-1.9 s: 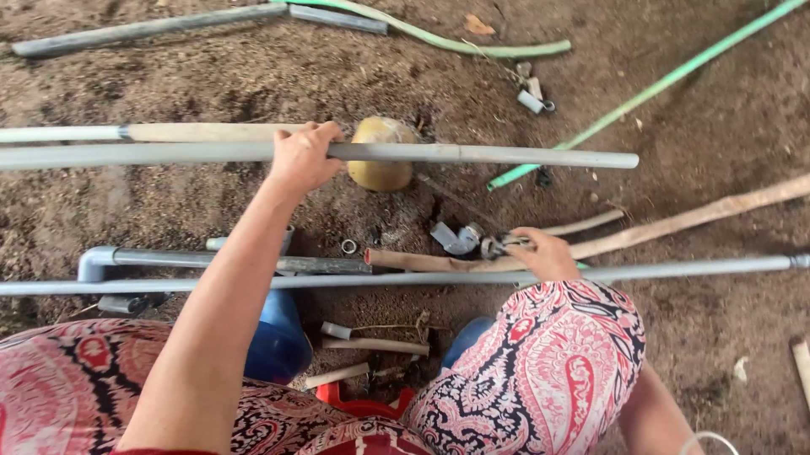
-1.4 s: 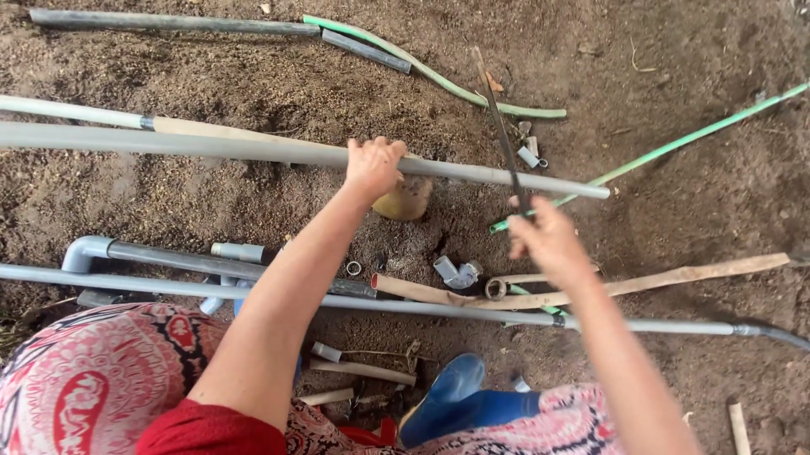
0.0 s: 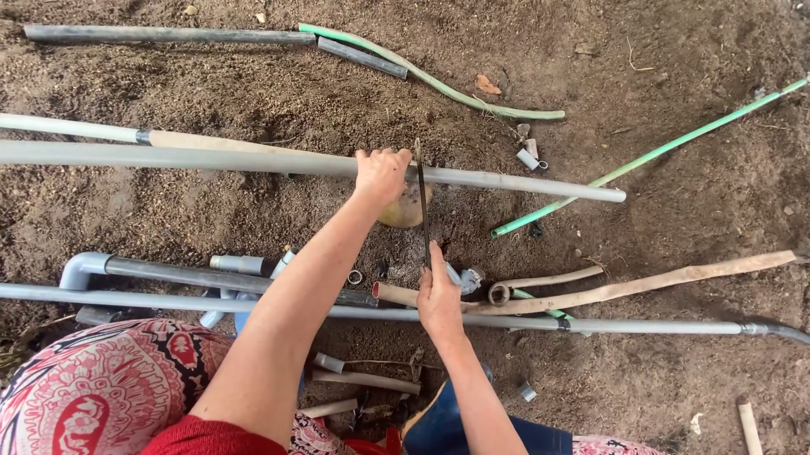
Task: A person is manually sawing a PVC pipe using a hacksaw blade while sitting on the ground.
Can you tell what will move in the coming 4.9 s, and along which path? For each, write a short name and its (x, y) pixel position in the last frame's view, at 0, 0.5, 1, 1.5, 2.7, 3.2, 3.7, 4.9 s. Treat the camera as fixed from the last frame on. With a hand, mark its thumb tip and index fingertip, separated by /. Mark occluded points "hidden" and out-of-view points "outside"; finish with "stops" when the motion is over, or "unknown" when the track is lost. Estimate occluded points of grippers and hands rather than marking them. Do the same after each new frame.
hacksaw blade: (423, 202) (422, 200) (422, 200) (421, 191) stops
right hand: (423, 269)/(429, 239) (427, 273)/(432, 241) (423, 273)/(427, 241) (425, 262)/(428, 232) (427, 253)/(429, 224) (425, 258)/(427, 228) stops

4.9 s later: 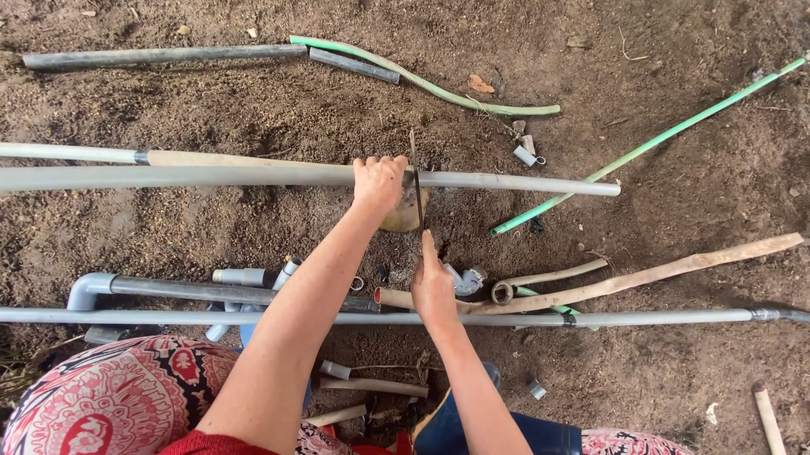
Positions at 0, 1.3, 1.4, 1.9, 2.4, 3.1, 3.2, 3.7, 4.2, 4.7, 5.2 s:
right hand: (419, 258)/(422, 227) (418, 244)/(422, 215) (418, 239)/(421, 211) (418, 255)/(419, 224) (418, 256)/(420, 227) (416, 254)/(419, 223) (417, 249)/(420, 220) (416, 240)/(420, 211) (416, 245)/(418, 215) (420, 258)/(420, 225) (421, 252)/(421, 219)

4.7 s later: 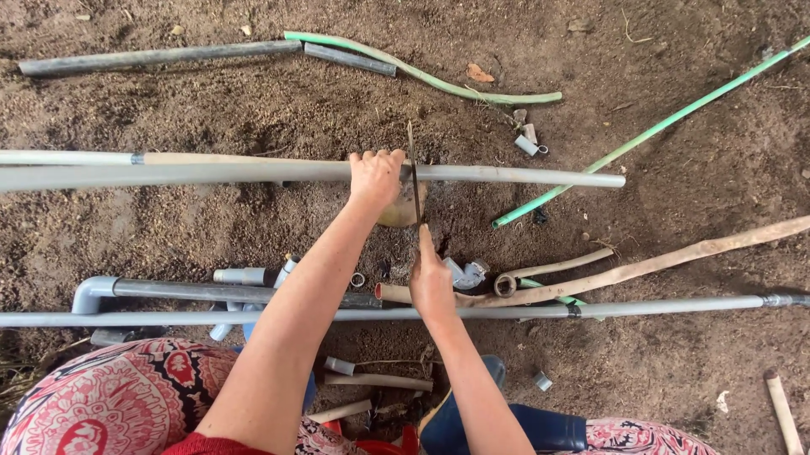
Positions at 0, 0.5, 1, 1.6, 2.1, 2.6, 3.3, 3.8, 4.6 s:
hacksaw blade: (415, 182) (415, 176) (413, 163) (414, 182) (414, 177) (412, 165) (412, 182) (412, 170) (411, 171)
right hand: (420, 255)/(419, 222) (421, 249)/(420, 216) (417, 230)/(419, 201) (418, 251)/(419, 220) (417, 250)/(419, 217) (420, 236)/(419, 206) (414, 252)/(417, 222) (417, 240)/(418, 208) (415, 240)/(418, 210)

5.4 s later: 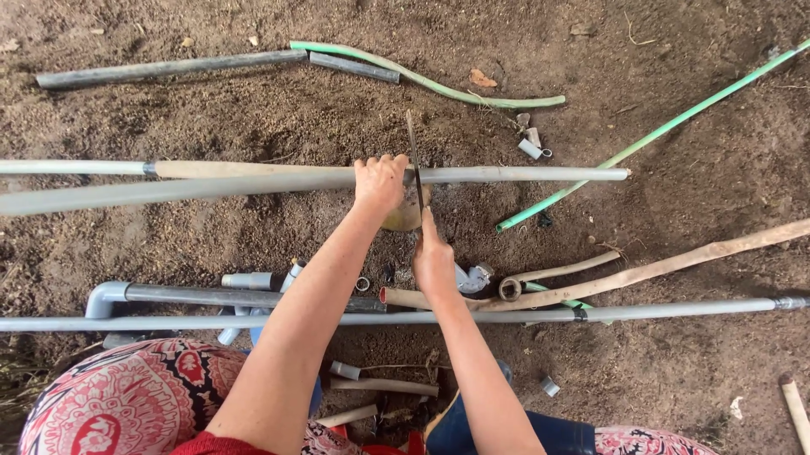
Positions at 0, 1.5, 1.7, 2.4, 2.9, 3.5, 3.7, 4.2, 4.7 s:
hacksaw blade: (416, 171) (419, 185) (417, 176) (416, 168) (417, 170) (419, 186) (418, 172) (418, 187) (420, 188)
right hand: (421, 240)/(423, 209) (421, 255)/(422, 224) (423, 246)/(424, 215) (423, 235)/(425, 204) (423, 237)/(424, 206) (420, 252)/(423, 225) (421, 239)/(422, 210) (424, 256)/(424, 226) (420, 253)/(423, 225)

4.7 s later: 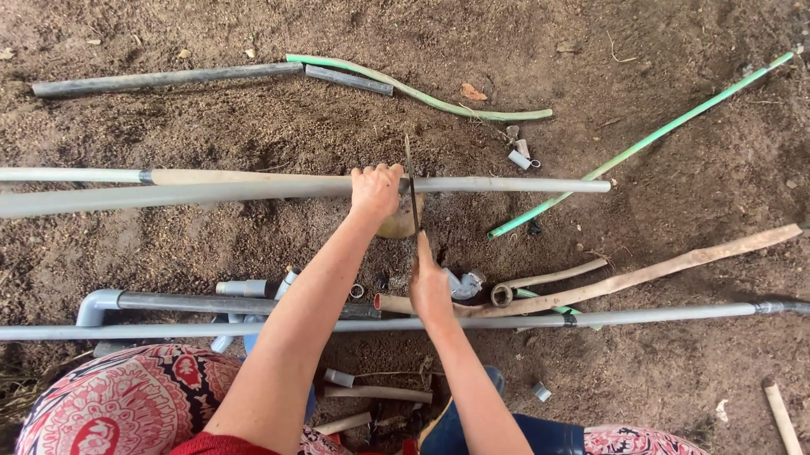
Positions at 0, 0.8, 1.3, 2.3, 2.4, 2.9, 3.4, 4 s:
hacksaw blade: (413, 193) (414, 192) (412, 177) (411, 192) (412, 193) (411, 178) (410, 175) (411, 195)
right hand: (413, 258)/(416, 230) (415, 259)/(417, 230) (417, 243)/(418, 213) (416, 259)/(419, 230) (416, 258)/(419, 230) (417, 244)/(418, 216) (417, 240)/(418, 211) (411, 261)/(415, 234)

